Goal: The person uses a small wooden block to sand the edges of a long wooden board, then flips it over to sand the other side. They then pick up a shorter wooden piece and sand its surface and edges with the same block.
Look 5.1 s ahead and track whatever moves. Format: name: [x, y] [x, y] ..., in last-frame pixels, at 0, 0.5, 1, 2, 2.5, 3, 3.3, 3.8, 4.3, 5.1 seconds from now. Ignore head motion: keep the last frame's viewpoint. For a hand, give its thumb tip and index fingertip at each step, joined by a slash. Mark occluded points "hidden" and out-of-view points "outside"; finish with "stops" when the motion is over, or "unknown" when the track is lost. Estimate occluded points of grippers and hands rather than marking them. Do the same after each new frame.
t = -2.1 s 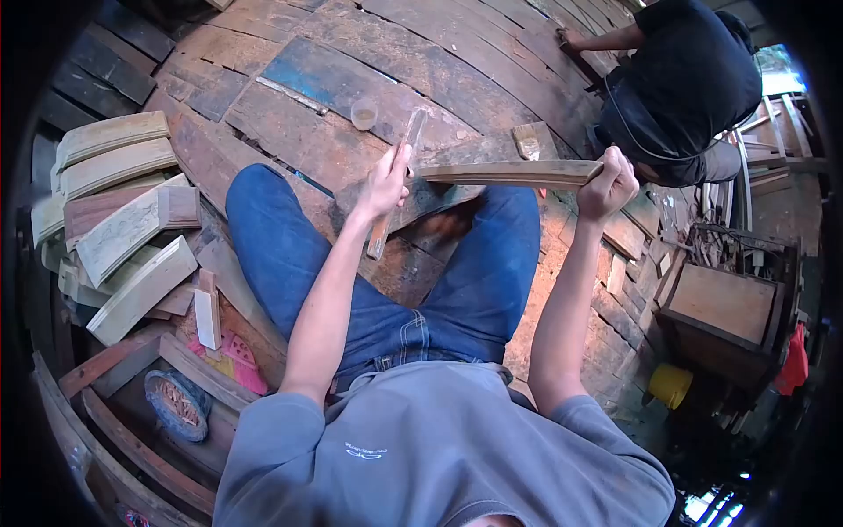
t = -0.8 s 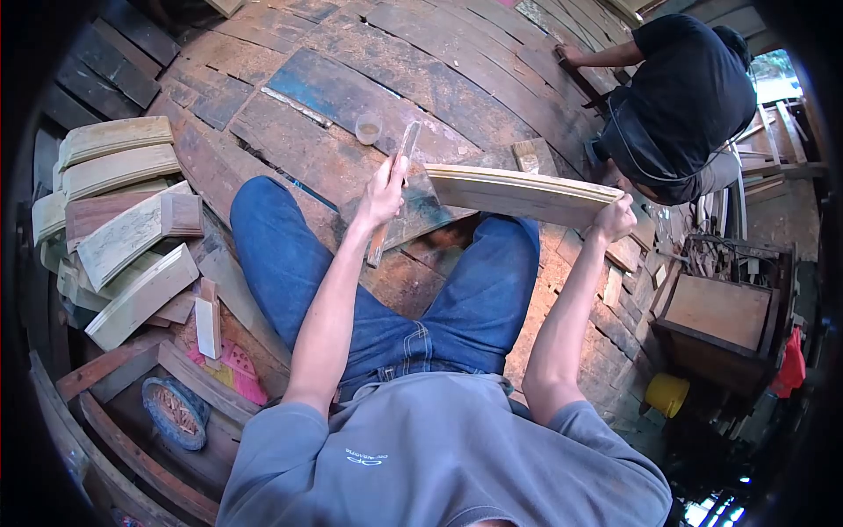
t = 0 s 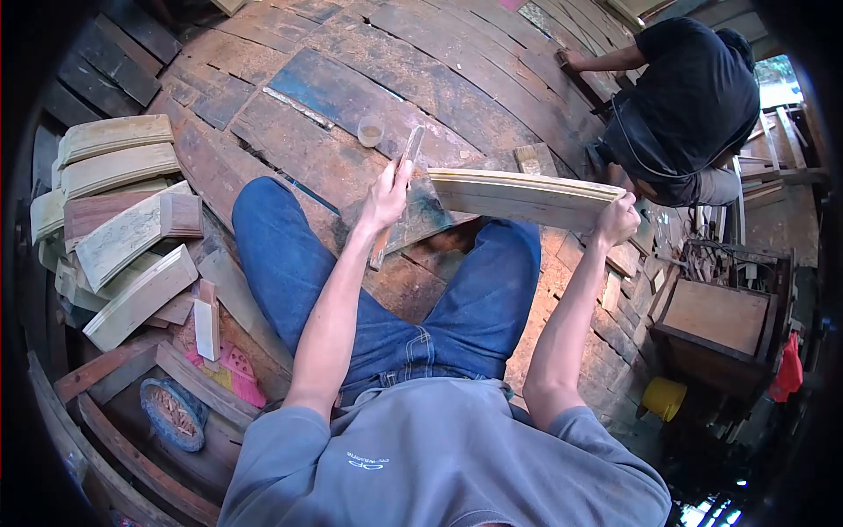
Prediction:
long curved pale wooden board: [524, 196] [520, 192] [519, 187] [507, 179] [508, 180] [511, 180] [514, 177] [533, 178] [493, 181] [490, 178]
narrow wooden sanding block: [398, 194] [399, 194] [405, 197] [410, 199] [412, 199] [416, 197] [418, 193] [417, 196] [406, 187] [410, 186]
left hand: [409, 161]/[410, 164] [410, 163]/[411, 169] [421, 177]/[413, 173] [425, 188]/[407, 175] [422, 181]/[411, 174] [429, 184]/[409, 172] [435, 180]/[424, 165] [429, 179]/[422, 172] [421, 167]/[410, 160] [422, 172]/[413, 161]
right hand: [631, 192]/[613, 199] [627, 177]/[612, 183] [617, 162]/[599, 177] [605, 144]/[585, 157] [609, 147]/[588, 161] [610, 147]/[593, 162] [601, 151]/[588, 161] [596, 142]/[584, 159] [571, 134]/[563, 156] [555, 134]/[552, 162]

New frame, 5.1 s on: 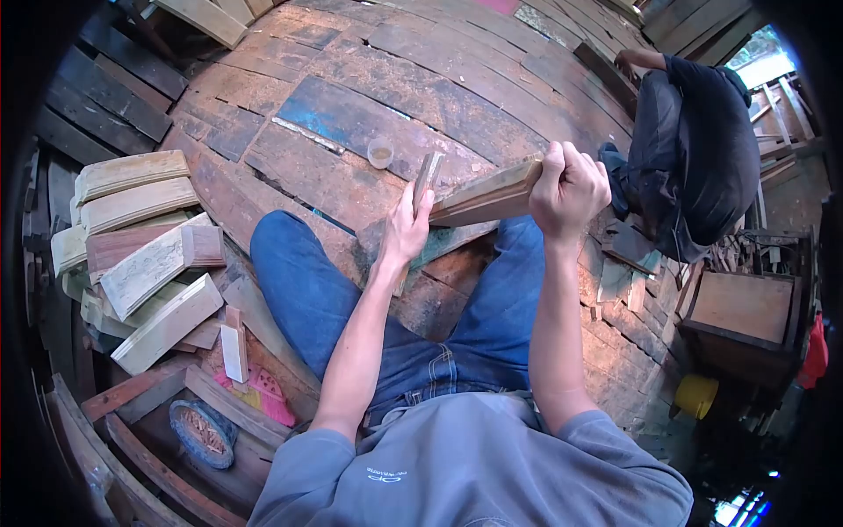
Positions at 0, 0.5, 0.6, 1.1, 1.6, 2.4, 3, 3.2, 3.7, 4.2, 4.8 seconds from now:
long curved pale wooden board: [490, 195] [497, 195] [498, 193] [498, 178] [490, 162] [518, 165] [526, 166] [521, 164] [517, 161] [512, 155] [503, 162]
narrow wooden sanding block: [419, 207] [430, 207] [431, 206] [447, 199] [443, 193] [460, 196] [478, 180] [462, 189] [455, 188] [462, 169] [444, 191]
left hand: [429, 192]/[421, 181] [441, 198]/[430, 184] [442, 199]/[429, 183] [459, 207]/[431, 180] [454, 209]/[423, 177] [473, 216]/[439, 176] [494, 199]/[456, 155] [475, 207]/[441, 167] [466, 209]/[432, 170] [477, 187]/[440, 147] [457, 210]/[422, 176]
right hand: [550, 143]/[551, 171] [550, 139]/[551, 166] [551, 138]/[552, 164] [541, 119]/[546, 149] [525, 102]/[529, 128] [564, 102]/[558, 126] [564, 100]/[556, 122] [560, 97]/[553, 117] [559, 91]/[552, 111] [546, 86]/[540, 109] [539, 80]/[534, 102]

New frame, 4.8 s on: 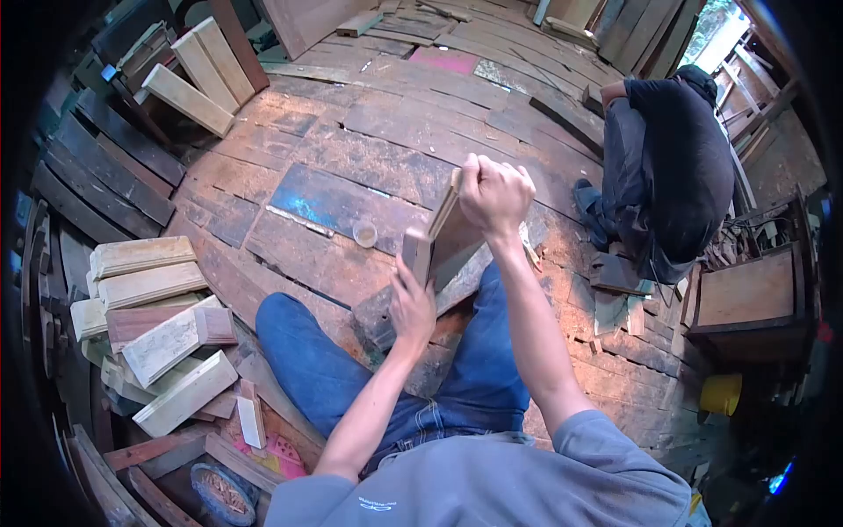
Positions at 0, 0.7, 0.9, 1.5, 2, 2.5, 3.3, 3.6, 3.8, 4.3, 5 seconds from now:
narrow wooden sanding block: [416, 266] [427, 244] [423, 242] [416, 288] [423, 299] [425, 290] [409, 297] [428, 260] [417, 303] [418, 301] [409, 287]
left hand: [431, 281]/[394, 256] [442, 256]/[402, 229] [438, 252]/[401, 228] [425, 268]/[400, 259] [429, 268]/[404, 269] [430, 269]/[406, 265] [412, 276]/[391, 273] [443, 259]/[407, 245] [417, 277]/[394, 279] [418, 275]/[397, 275] [422, 289]/[391, 277]
right hand: [472, 157]/[474, 176] [486, 156]/[486, 174] [492, 155]/[490, 173] [494, 148]/[493, 164] [498, 146]/[496, 161] [480, 149]/[480, 168] [477, 150]/[479, 169] [474, 152]/[476, 172] [489, 144]/[492, 163] [471, 148]/[475, 169] [501, 142]/[502, 158]

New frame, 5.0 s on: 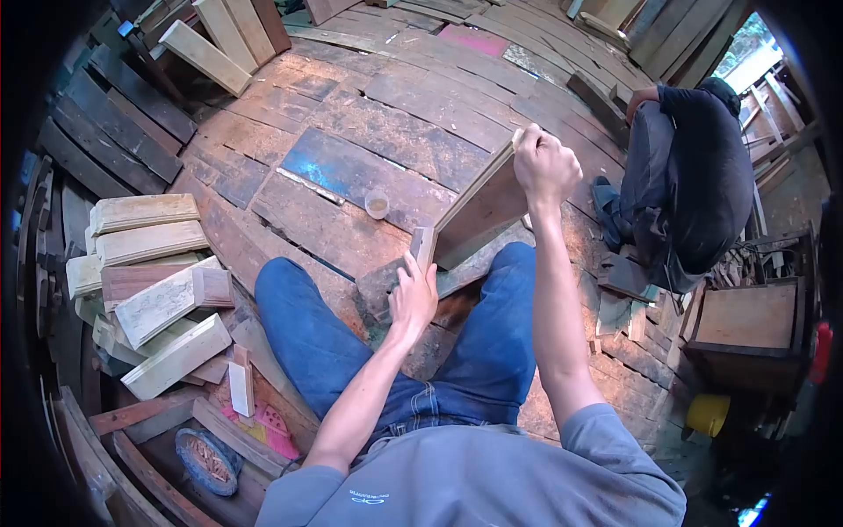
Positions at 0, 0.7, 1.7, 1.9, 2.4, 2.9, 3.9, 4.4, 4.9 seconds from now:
long curved pale wooden board: [481, 208] [487, 205] [459, 206] [468, 204] [475, 201] [482, 202] [423, 264] [431, 267] [431, 267]
narrow wooden sanding block: [419, 263] [441, 233] [415, 235] [422, 224] [403, 254] [363, 248] [299, 255] [386, 259] [405, 249]
left hand: [433, 267]/[402, 252] [457, 243]/[423, 213] [428, 249]/[397, 219] [427, 247]/[401, 210] [410, 265]/[393, 229] [372, 259]/[355, 229] [297, 232]/[302, 233] [382, 233]/[380, 237] [424, 257]/[386, 241]
right hand: [535, 125]/[533, 142] [530, 127]/[525, 144] [488, 117]/[490, 138] [503, 116]/[502, 137] [526, 113]/[526, 130] [539, 115]/[541, 128] [488, 198]/[494, 208] [408, 277]/[410, 266] [412, 278]/[416, 273]

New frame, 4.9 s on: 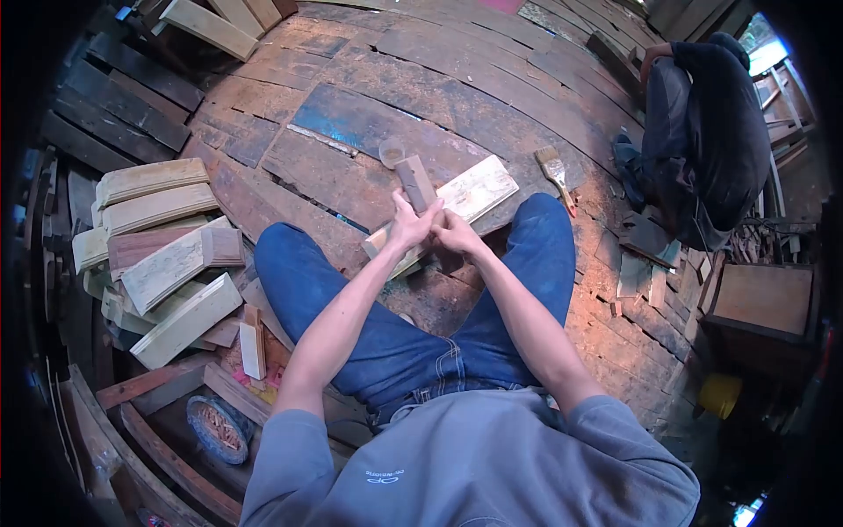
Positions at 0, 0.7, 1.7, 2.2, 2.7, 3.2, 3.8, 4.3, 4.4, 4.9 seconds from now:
long curved pale wooden board: [448, 211] [441, 212] [443, 204] [446, 201] [470, 200] [489, 229] [480, 215] [477, 186] [487, 183] [485, 197]
narrow wooden sanding block: [421, 195] [493, 202] [504, 204] [495, 204] [517, 237] [526, 246] [516, 233] [513, 204] stops
left hand: [441, 202]/[401, 187] [420, 266]/[396, 206] [418, 251]/[407, 202] [426, 249]/[410, 202] [443, 246]/[437, 201] [448, 267]/[453, 208] [438, 242]/[440, 190] [442, 240]/[445, 157] [451, 241]/[452, 155] [473, 186]/[439, 166]
right hand: [429, 226]/[433, 221] [488, 219]/[497, 186] [495, 212]/[511, 201] [490, 224]/[509, 182] [509, 240]/[527, 201] [516, 244]/[537, 223] [513, 221]/[525, 220] [503, 188]/[519, 189] [512, 187]/[525, 188] [507, 198]/[518, 183]

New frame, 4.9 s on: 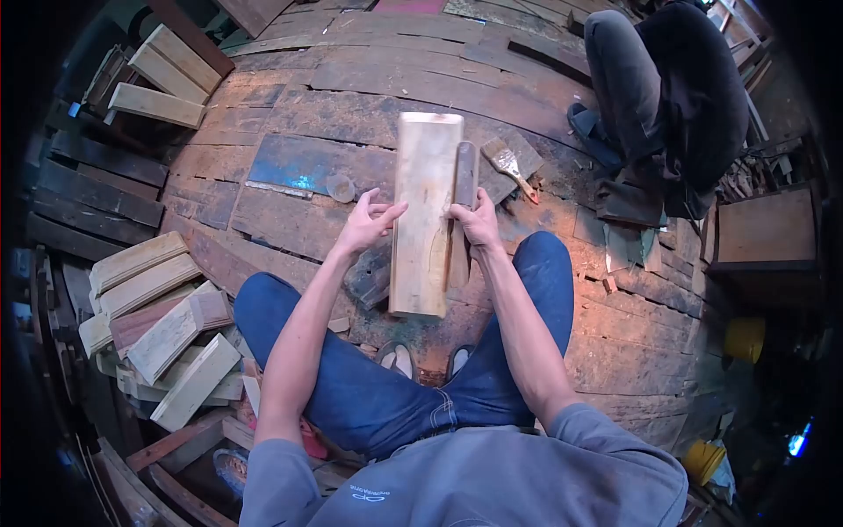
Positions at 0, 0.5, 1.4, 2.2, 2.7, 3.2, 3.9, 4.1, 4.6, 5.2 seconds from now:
long curved pale wooden board: [424, 213] [374, 197] [388, 196] [407, 228] [395, 217] [392, 218] [388, 212] [387, 213] [394, 208] [390, 217]
narrow wooden sanding block: [462, 211] [474, 211] [472, 193] [465, 187] [418, 233] [436, 213] [442, 217] [432, 221] [393, 233] [439, 196]
left hand: [406, 207]/[377, 193] [366, 201]/[368, 192] [326, 201]/[322, 202] [373, 276]/[378, 244] [381, 246]/[371, 228] [380, 240]/[369, 226] stops
right hand: [446, 208]/[458, 189] [455, 214]/[465, 192] [450, 198]/[470, 168] [440, 180]/[463, 157] [415, 250]/[409, 211] [429, 225]/[425, 188] [436, 225]/[436, 190] [424, 231]/[425, 195] [395, 244]/[386, 208] [426, 196]/[435, 163]

